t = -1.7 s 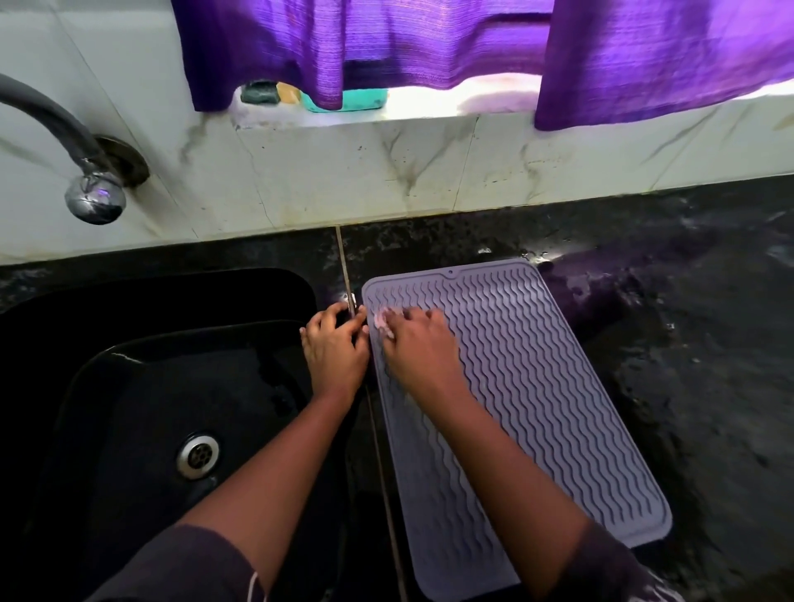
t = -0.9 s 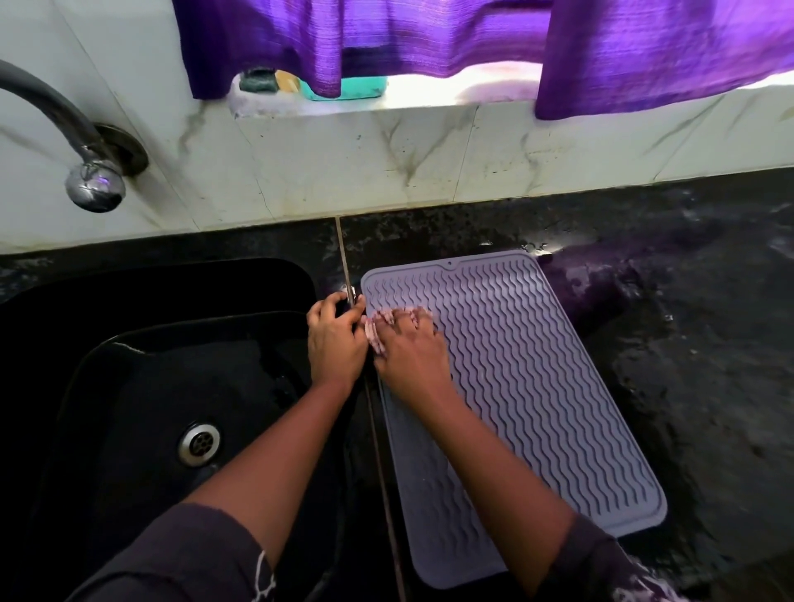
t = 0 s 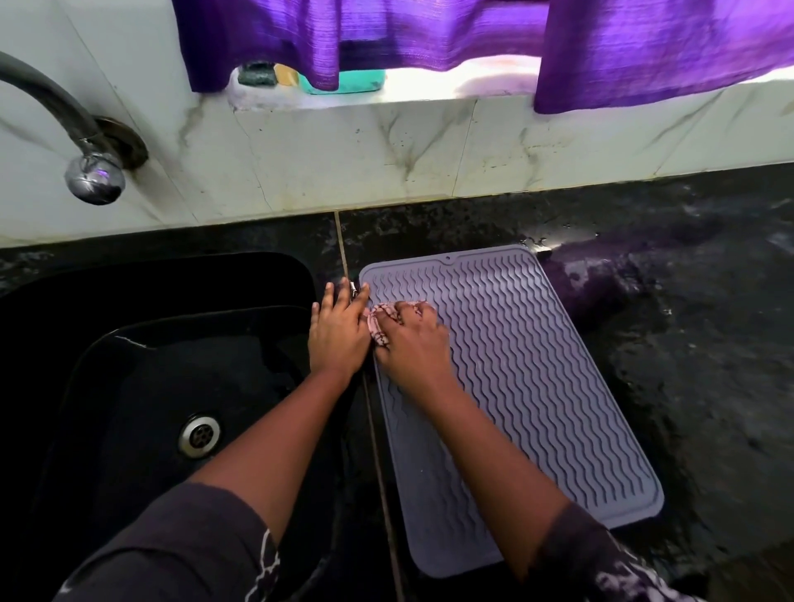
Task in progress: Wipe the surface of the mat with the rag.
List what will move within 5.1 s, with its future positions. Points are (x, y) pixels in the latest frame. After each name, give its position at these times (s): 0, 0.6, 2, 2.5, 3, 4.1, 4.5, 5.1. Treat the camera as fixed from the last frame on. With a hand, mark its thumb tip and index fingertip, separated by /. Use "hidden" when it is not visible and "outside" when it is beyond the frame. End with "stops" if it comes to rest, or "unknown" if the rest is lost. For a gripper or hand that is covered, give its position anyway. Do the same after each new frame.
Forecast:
pink checkered rag: (390, 321) (401, 353) (394, 362) (408, 394) (422, 479) (484, 558) (545, 536) (479, 487)
left hand: (363, 308)/(362, 281) (364, 307)/(362, 281) (389, 301)/(393, 269) (407, 320)/(405, 284) (415, 327)/(408, 291) stops
right hand: (377, 336)/(383, 303) (387, 378)/(390, 342) (380, 383)/(384, 345) (394, 422)/(397, 373) (420, 511)/(413, 458) outside/(459, 560) (542, 578)/(530, 526) (474, 534)/(459, 485)

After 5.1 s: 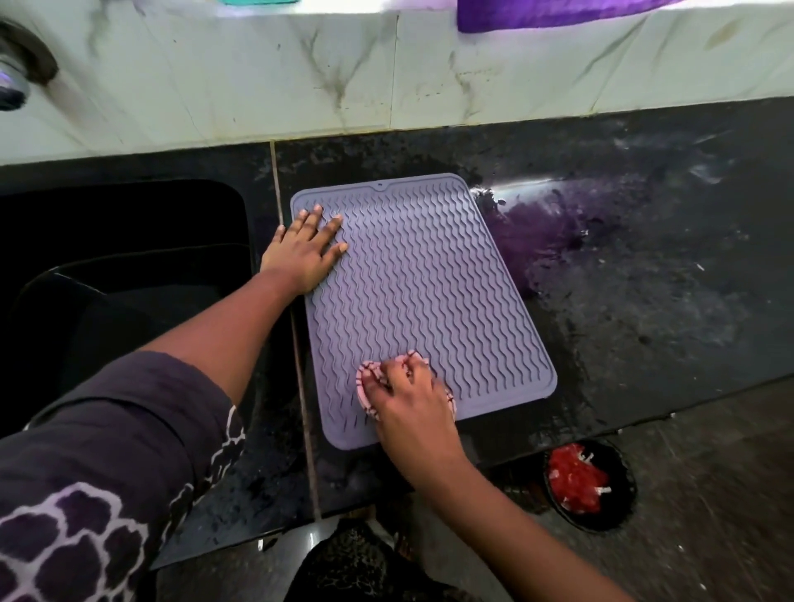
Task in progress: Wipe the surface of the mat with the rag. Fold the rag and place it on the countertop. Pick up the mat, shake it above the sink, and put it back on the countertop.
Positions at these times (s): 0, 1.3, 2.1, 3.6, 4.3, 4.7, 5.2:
grey ridged silicone drying mat: (408, 300) (408, 300) (408, 300) (401, 311) (395, 267) outside outside
pink checkered rag: (395, 381) (450, 324) (449, 332) (523, 207) stops
left hand: (343, 244)/(336, 213) (425, 301)/(426, 283) (415, 284)/(424, 270) (351, 213)/(319, 183) (248, 111)/(247, 109) unknown
right hand: (378, 408)/(368, 370) (469, 293)/(474, 283) (457, 294)/(466, 289) (434, 196)/(436, 164) (435, 77)/(442, 82) outside outside

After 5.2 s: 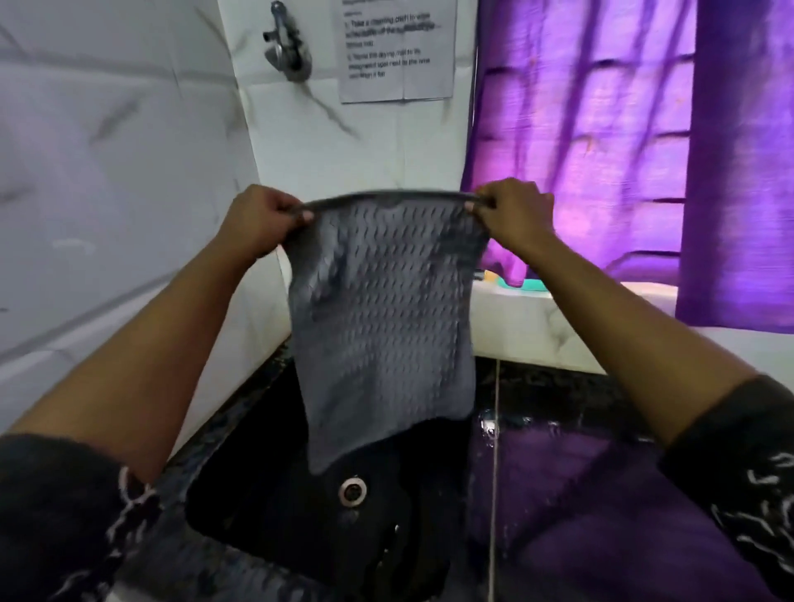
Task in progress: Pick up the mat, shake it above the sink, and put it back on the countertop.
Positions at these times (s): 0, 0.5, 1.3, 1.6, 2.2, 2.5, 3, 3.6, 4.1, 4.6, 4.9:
grey ridged silicone drying mat: (387, 317) (382, 315) (703, 417) outside (636, 516) (608, 508) (619, 511) (627, 509) (638, 545) (637, 562) (637, 562)
left hand: (315, 220)/(312, 221) (308, 235)/(303, 236) (562, 258)/(574, 250) (636, 318)/(646, 321) (559, 360)/(555, 359) (547, 375)/(542, 370) (572, 502)/(554, 470) (539, 570)/(525, 541) outside/(521, 581) (604, 502)/(559, 454) (593, 464)/(553, 420)
right hand: (464, 212)/(465, 217) (458, 235)/(462, 239) outside outside (711, 390)/(719, 394) (661, 395)/(666, 394) (702, 511)/(700, 494) outside outside (697, 530)/(717, 504) (620, 466)/(640, 436)

